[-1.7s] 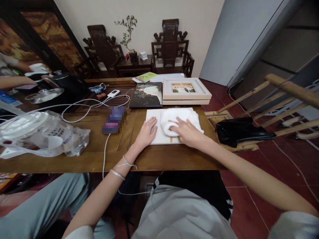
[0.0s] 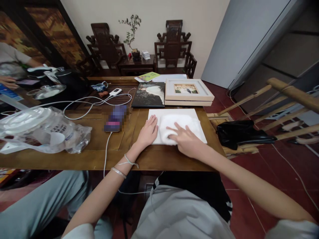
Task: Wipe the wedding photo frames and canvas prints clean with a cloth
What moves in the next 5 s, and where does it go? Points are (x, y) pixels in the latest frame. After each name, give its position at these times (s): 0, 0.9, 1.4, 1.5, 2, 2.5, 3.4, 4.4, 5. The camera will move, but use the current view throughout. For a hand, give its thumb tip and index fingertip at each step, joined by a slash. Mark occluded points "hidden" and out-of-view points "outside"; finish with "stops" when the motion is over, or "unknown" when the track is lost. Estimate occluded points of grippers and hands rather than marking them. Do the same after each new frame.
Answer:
white fluffy cloth: (178, 129) (176, 121) (165, 111) (175, 111) (221, 113) (191, 114) (191, 114) (193, 115) (195, 118)
right hand: (182, 142)/(166, 138) (177, 131)/(166, 128) (162, 109)/(157, 111) (171, 107)/(167, 110) (219, 110)/(219, 105) (203, 125)/(191, 123) (195, 125)/(183, 119) (194, 122)/(185, 120) (197, 125)/(189, 123)

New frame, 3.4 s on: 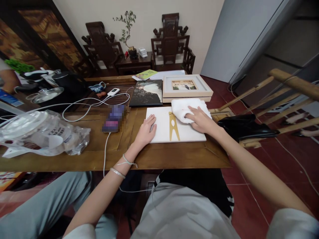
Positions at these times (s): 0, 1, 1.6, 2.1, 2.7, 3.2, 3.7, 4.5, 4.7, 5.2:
white fluffy cloth: (190, 111) (192, 112) (193, 115) (201, 133) (182, 114) (182, 135) (180, 119) (170, 116) (166, 130) (172, 114)
left hand: (155, 125)/(158, 118) (155, 125)/(158, 118) (155, 125)/(158, 118) (155, 125)/(158, 118) (155, 125)/(158, 118) (155, 125)/(159, 118) (156, 125)/(158, 116) (150, 116)/(153, 109) (141, 114)/(147, 107) (155, 122)/(158, 117)
right hand: (194, 122)/(181, 116) (192, 119)/(184, 118) (196, 122)/(188, 121) (207, 147)/(194, 144) (175, 114)/(169, 114) (180, 150)/(167, 143) (172, 128)/(164, 124) (163, 124)/(156, 120) (165, 146)/(155, 146) (167, 116)/(162, 115)

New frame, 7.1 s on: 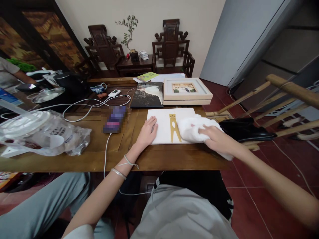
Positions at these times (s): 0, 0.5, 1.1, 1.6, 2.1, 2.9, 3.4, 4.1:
white fluffy cloth: (199, 131) (192, 114) (201, 138) (183, 115) (182, 136) (181, 142) (175, 115) (173, 115)
right hand: (206, 139)/(198, 141) (193, 116)/(189, 118) (209, 148)/(199, 148) (175, 119)/(169, 117) (180, 147)/(168, 144) (179, 158)/(167, 156) (170, 123)/(162, 121) (166, 122)/(160, 119)

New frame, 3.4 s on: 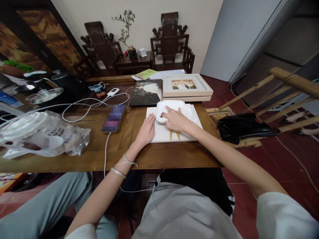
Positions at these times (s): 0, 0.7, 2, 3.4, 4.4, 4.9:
white fluffy cloth: (174, 113) (172, 113) (168, 109) (197, 123) (200, 133) (192, 111)
right hand: (169, 120)/(161, 119) (165, 120)/(159, 117) (161, 104)/(161, 107) (199, 134)/(191, 134) (206, 145)/(199, 147) (190, 115)/(189, 116)

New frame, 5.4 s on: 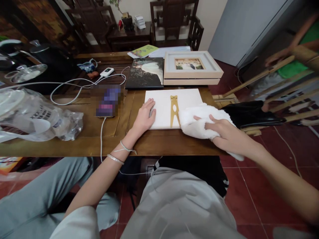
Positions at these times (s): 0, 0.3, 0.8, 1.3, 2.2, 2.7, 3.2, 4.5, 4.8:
white fluffy cloth: (205, 123) (197, 99) (204, 121) (196, 96) (195, 95) (205, 123) (196, 98) (205, 124) (199, 106)
right hand: (213, 136)/(207, 138) (195, 106)/(191, 107) (210, 134)/(204, 136) (194, 99)/(191, 103) (195, 96)/(195, 97) (211, 135)/(210, 136) (194, 104)/(196, 102) (213, 139)/(212, 140) (200, 112)/(202, 112)

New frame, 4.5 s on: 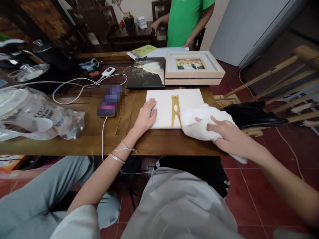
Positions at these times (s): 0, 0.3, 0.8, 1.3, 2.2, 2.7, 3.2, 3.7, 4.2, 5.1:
white fluffy cloth: (207, 124) (201, 106) (204, 115) (198, 99) (198, 99) (183, 122) (182, 97) (182, 123) (167, 102) (174, 94)
left hand: (155, 110)/(159, 102) (155, 109)/(159, 103) (155, 110)/(158, 102) (155, 109)/(158, 103) (155, 109)/(157, 103) (154, 110)/(159, 102) (155, 110)/(158, 103) (154, 110)/(158, 103) (146, 100)/(151, 95) (153, 110)/(157, 101)
right hand: (214, 139)/(213, 140) (201, 112)/(203, 112) (206, 127)/(204, 128) (197, 104)/(195, 106) (198, 100)/(192, 101) (180, 138)/(168, 138) (175, 103)/(169, 103) (180, 141)/(167, 137) (161, 119)/(154, 117) (170, 91)/(166, 95)

